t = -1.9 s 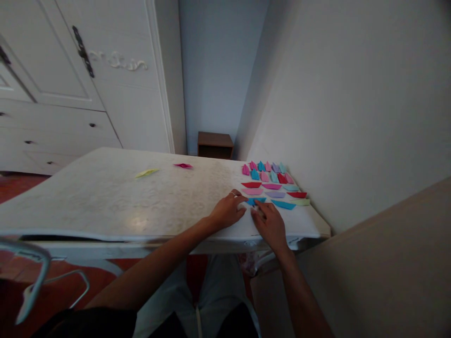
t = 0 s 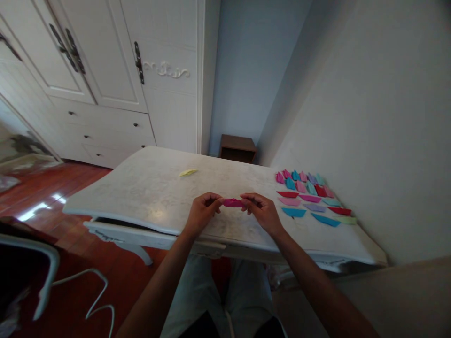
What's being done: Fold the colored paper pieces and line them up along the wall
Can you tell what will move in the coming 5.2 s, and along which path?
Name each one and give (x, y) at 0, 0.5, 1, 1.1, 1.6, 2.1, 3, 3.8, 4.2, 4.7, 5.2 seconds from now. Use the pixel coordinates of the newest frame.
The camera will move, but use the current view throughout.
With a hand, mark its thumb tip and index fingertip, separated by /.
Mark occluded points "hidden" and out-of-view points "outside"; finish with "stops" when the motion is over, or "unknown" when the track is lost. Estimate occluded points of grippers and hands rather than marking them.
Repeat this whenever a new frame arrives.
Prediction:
magenta paper boat: (233, 203) (235, 204) (244, 210) (251, 210) (325, 226) (342, 228) hidden (353, 228) stops
blue paper boat: (326, 221) (326, 221) (326, 221) (326, 221) (326, 221) (321, 216) (323, 216) (311, 215) (317, 217) stops
left hand: (225, 199)/(223, 201) (226, 201)/(224, 204) (231, 206)/(228, 211) (230, 205)/(226, 209) (229, 203)/(223, 205) (229, 203)/(221, 203) (229, 203)/(221, 203) (229, 203)/(222, 203) (229, 203)/(222, 203) (229, 204)/(222, 203) (227, 202)/(223, 206)
right hand: (243, 200)/(239, 196) (246, 201)/(245, 199) (256, 207)/(254, 206) (263, 207)/(261, 206) (340, 226)/(333, 225) (360, 229)/(348, 224) (334, 227)/(322, 216) (314, 221)/(312, 210) (336, 233)/(334, 224) (338, 229)/(338, 221) (278, 216)/(272, 213)

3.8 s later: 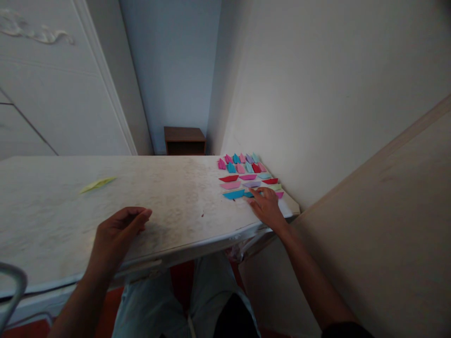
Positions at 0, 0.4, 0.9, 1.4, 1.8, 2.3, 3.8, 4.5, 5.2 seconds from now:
yellow paper boat: (98, 184) (98, 184) (98, 184) (98, 184) (97, 186) (105, 191) (263, 204) (261, 200) (258, 200)
left hand: (152, 213)/(148, 214) (152, 213)/(148, 214) (152, 214)/(148, 215) (149, 213)/(148, 218) (93, 197)/(96, 185) (88, 190)/(96, 192) (254, 209)/(253, 207) (256, 208)/(256, 207) (250, 206)/(252, 205)
right hand: (251, 199)/(249, 190) (269, 203)/(267, 196) (269, 200)/(270, 192) (215, 208)/(211, 206) (208, 212)/(207, 213) (208, 213)/(207, 213) (270, 198)/(268, 205) (270, 202)/(268, 194) (264, 197)/(261, 192)

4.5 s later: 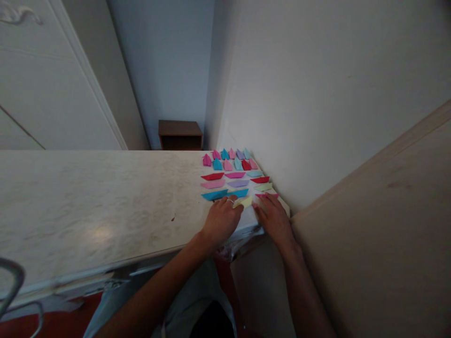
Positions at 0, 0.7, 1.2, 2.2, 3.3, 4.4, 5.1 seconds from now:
blue paper boat: (214, 195) (214, 195) (214, 195) (214, 195) (214, 195) (214, 195) (206, 201)
yellow paper boat: (245, 202) (238, 204) (227, 208) (227, 208) (227, 208) (227, 208) (205, 211)
blue paper boat: (238, 193) (238, 193) (238, 193) (238, 193) (238, 193) (238, 193) (221, 200)
red paper boat: (213, 177) (213, 177) (213, 177) (213, 177) (213, 177) (213, 177) (185, 180)
light pink paper boat: (214, 184) (214, 184) (214, 184) (214, 184) (214, 184) (214, 184) (175, 186)
lavender paper boat: (238, 183) (238, 183) (238, 183) (238, 183) (238, 183) (238, 183) (222, 191)
left hand: (239, 212)/(240, 210) (230, 210)/(234, 208) (108, 212)/(113, 215) (61, 219)/(67, 223) (60, 220)/(67, 224) (199, 206)/(197, 184) (194, 215)/(194, 187)
right hand: (256, 204)/(256, 195) (246, 200)/(244, 193) (137, 199)/(135, 204) (110, 217)/(109, 221) (106, 218)/(109, 223) (236, 184)/(246, 172) (221, 207)/(223, 191)

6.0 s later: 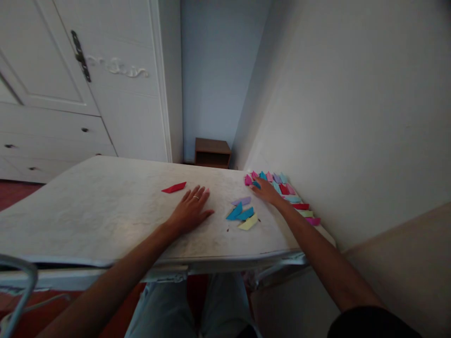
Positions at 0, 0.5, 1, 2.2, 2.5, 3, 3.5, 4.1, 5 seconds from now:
blue paper boat: (234, 213) (234, 213) (234, 213) (234, 213) (234, 213) (239, 208) (219, 214) (206, 212) (201, 211)
light pink paper boat: (202, 197) (203, 197) (199, 208) hidden hidden (187, 204) stops
bright pink paper boat: (275, 198) (275, 198) (275, 198) (268, 202) (263, 206) (253, 206) (254, 214) (239, 203) (219, 190)
small magenta paper boat: (248, 180) (210, 184) hidden hidden hidden (175, 198) stops
small blue paper boat: (256, 184) (230, 189) (195, 196) (219, 202) stops
left hand: (212, 211)/(209, 193) (197, 193)/(197, 185) (195, 198)/(193, 189) (195, 200)/(200, 198) (196, 199)/(201, 197) (239, 233)/(245, 220) (217, 233)/(223, 220) (201, 222)/(205, 214) (201, 219)/(204, 220)
right hand: (250, 186)/(250, 178) (208, 190)/(207, 186) (209, 207)/(203, 195) (266, 205)/(263, 202) (263, 211)/(260, 202) (254, 207)/(249, 201) (252, 215)/(247, 210) (249, 190)/(249, 191) unknown

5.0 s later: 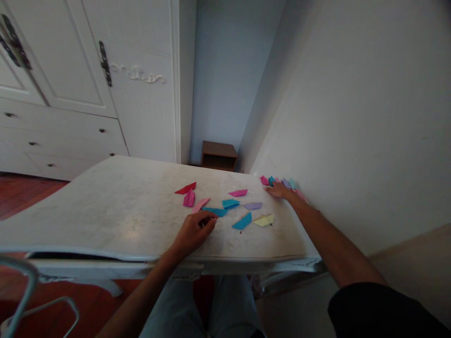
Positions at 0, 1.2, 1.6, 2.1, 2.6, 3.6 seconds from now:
small magenta paper boat: (264, 180) (264, 180) (264, 180) (221, 181) (206, 190) (206, 190)
small blue paper boat: (271, 180) (271, 180) (236, 186) (228, 184) (219, 182) (219, 182)
left hand: (216, 220)/(218, 221) (214, 220)/(217, 221) (214, 219)/(216, 221) (213, 220)/(217, 222) (213, 220)/(217, 221) (221, 229)/(224, 222)

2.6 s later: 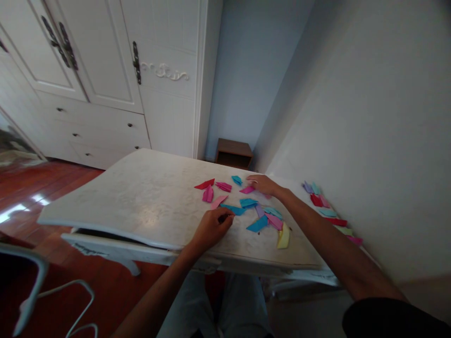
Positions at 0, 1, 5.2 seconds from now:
left hand: (232, 217)/(235, 219) (240, 227)/(243, 220) (197, 187)/(195, 178)
right hand: (249, 183)/(242, 181) (268, 210)/(260, 200) (233, 184)/(229, 176)

